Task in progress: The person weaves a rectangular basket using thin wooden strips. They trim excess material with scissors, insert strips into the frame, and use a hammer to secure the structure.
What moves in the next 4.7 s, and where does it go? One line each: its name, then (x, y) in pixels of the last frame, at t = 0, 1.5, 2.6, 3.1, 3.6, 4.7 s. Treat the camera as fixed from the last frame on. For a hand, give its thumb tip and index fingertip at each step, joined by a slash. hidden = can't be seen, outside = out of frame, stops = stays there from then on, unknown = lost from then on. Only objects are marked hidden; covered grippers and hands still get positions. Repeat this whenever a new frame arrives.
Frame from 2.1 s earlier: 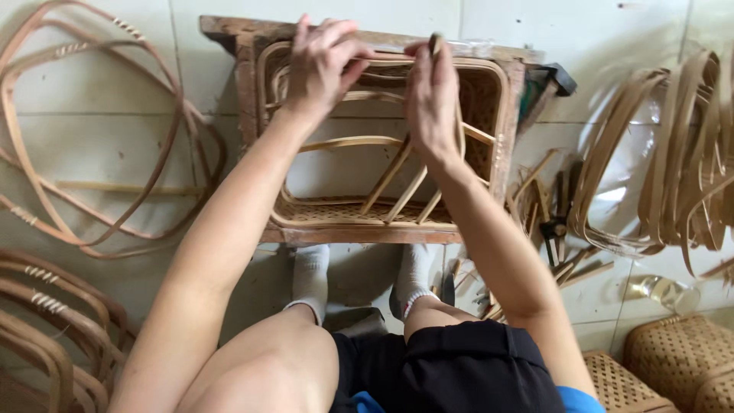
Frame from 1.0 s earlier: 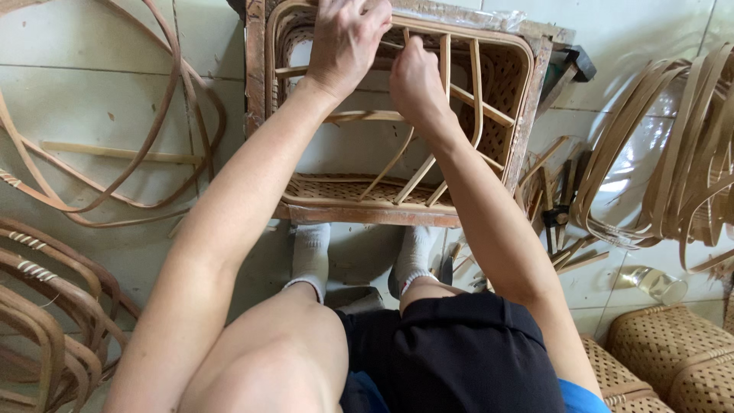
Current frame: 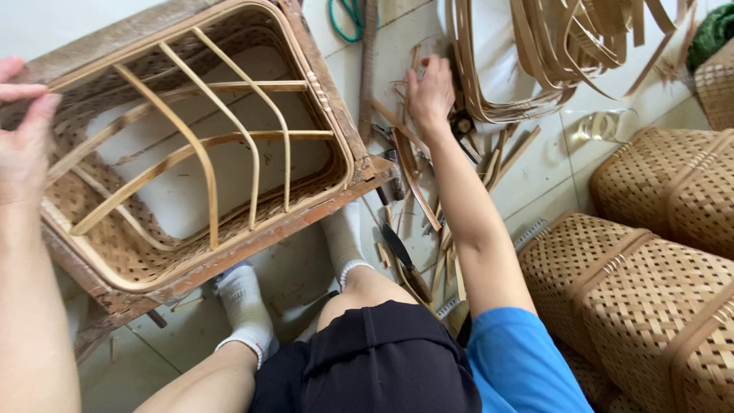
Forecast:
hammer with wooden handle: (368, 63) (368, 63) (368, 63) outside outside (258, 36)
thin bamboo strip: hidden (138, 182) (128, 170) stops
left hand: (60, 103)/(49, 101) (12, 94)/outside outside outside outside (17, 68)/(35, 71)
right hand: (411, 75)/(425, 68) (76, 99)/(95, 100) (357, 21)/(373, 7) (349, 21)/(354, 23) (76, 134)/outside (312, 94)/(285, 52)

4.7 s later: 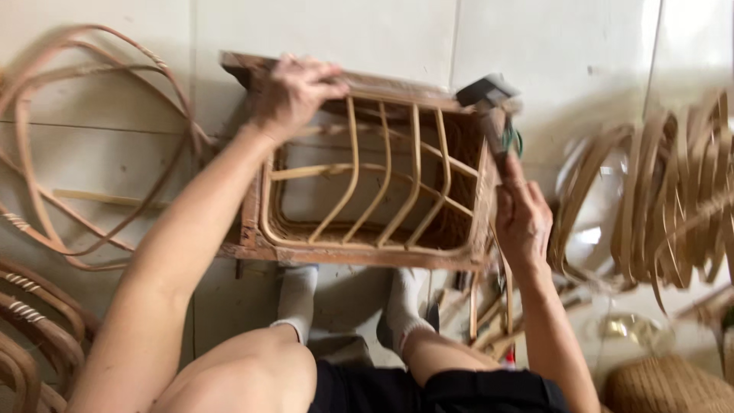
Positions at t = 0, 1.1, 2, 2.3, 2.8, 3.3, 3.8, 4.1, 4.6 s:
hammer with wooden handle: (502, 143) (474, 294) (385, 284) (339, 283) (309, 248) (299, 190) (545, 136) (535, 176) (515, 188)
left hand: (335, 81)/(340, 86) (326, 264)/(345, 244) (262, 216)/(225, 168) (257, 214)/(243, 181) (235, 193)/(242, 184) (256, 212)/(244, 184) (266, 129)/(242, 108) (304, 106)/(291, 54) (325, 84)/(322, 76)
right hand: (502, 189)/(508, 159) (476, 326)/(484, 308) (425, 303)/(415, 289) (397, 291)/(366, 284) (363, 265)/(332, 242) (350, 223)/(325, 194) (524, 181)/(548, 164) (520, 196)/(539, 188) (411, 153)/(416, 124)

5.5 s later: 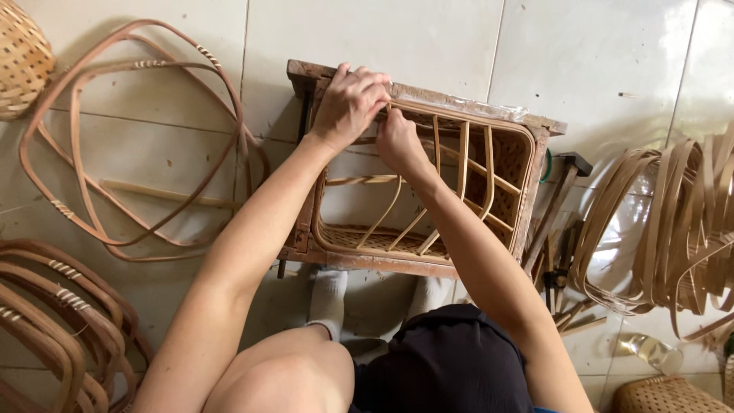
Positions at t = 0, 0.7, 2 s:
wooden frame mold with woven basket: (419, 178) (421, 183) (421, 208)
left hand: (386, 101)/(382, 102) (294, 112)/(293, 101) (283, 168)/(282, 146)
right hand: (383, 118)/(387, 121) (557, 162)/(554, 156) (539, 202)/(519, 204)

